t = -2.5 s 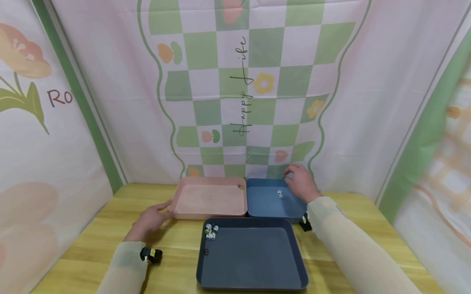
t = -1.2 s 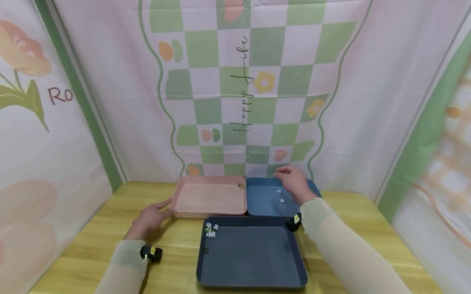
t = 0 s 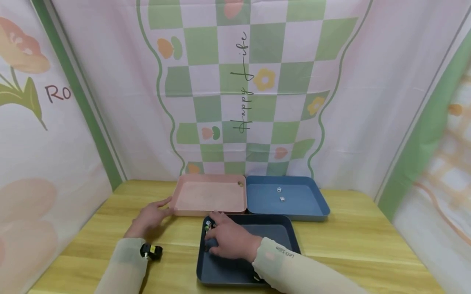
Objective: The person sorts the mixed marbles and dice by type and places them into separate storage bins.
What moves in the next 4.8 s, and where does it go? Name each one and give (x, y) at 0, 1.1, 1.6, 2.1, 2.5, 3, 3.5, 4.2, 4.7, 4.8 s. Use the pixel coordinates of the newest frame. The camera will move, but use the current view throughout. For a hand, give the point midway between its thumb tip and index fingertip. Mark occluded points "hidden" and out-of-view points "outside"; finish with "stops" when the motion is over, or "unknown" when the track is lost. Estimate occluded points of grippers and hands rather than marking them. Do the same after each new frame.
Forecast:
dark amber glass marble: hidden hidden hidden hidden (213, 219) (229, 192) (242, 186) (241, 195) stops
right hand: (217, 246) (216, 250) (216, 251) (216, 250) (222, 223) (238, 193) (248, 187) (251, 179) stops

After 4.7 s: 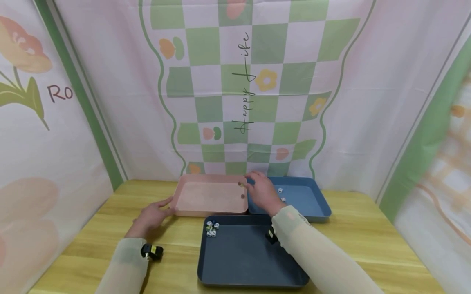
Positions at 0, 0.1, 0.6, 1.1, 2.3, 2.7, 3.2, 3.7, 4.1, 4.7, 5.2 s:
white die: (213, 234) (213, 234) (213, 234) (213, 234) (216, 234) (217, 235) (217, 235) (228, 214) (255, 197) (275, 183) (252, 200)
right hand: (254, 180) (254, 181) (250, 184) (229, 208) (227, 236) (226, 237) (226, 237) (238, 214) (264, 198) (284, 183) (287, 176)

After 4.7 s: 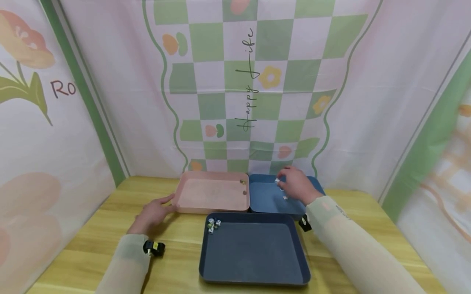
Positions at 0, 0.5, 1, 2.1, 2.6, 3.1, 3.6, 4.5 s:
white die: (277, 181) (254, 198) stops
right hand: (286, 182) (289, 175) (289, 177) (284, 168) (242, 199) (221, 225) stops

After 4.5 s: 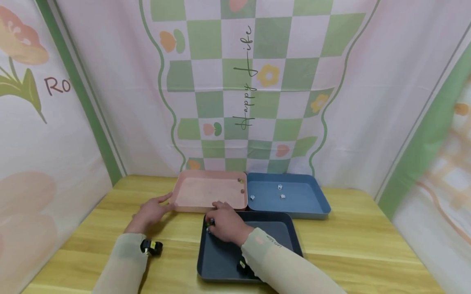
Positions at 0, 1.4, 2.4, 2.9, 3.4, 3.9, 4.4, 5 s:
yellowish glass marble: (210, 222) (231, 192) (242, 196) stops
right hand: (218, 225) (239, 192) (253, 178) (252, 180) (240, 193) (226, 216) (226, 220) (231, 222)

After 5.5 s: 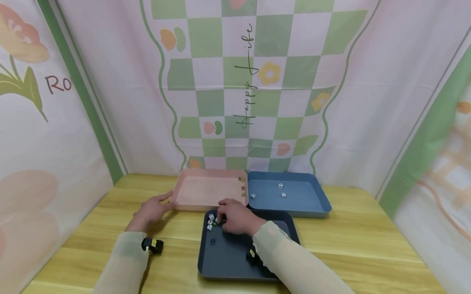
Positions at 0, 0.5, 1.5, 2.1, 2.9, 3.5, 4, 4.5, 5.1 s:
white die: (211, 216) (211, 216) (211, 216) (213, 229) (216, 224) (242, 193) (270, 179) (269, 196) (269, 196)
green glass marble: (214, 223) (214, 224) (205, 259) stops
right hand: (232, 225) (229, 225) (221, 230) (222, 231) (226, 225) (251, 193) (280, 178) (288, 168) (275, 168)

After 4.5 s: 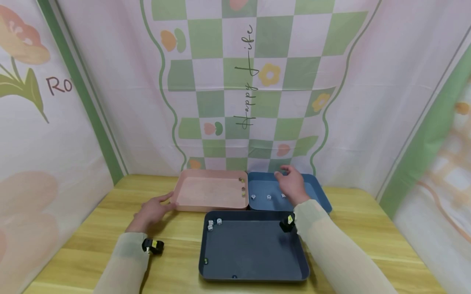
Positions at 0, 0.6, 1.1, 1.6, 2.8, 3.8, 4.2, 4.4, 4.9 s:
blue glass marble: (234, 277) (234, 277) (234, 277) (234, 277) (235, 276) (227, 265) (236, 201) (240, 189) (244, 182)
right hand: (288, 169) (275, 168) (237, 222) (233, 259) (240, 276) (235, 260) (243, 204) (248, 191) (253, 183)

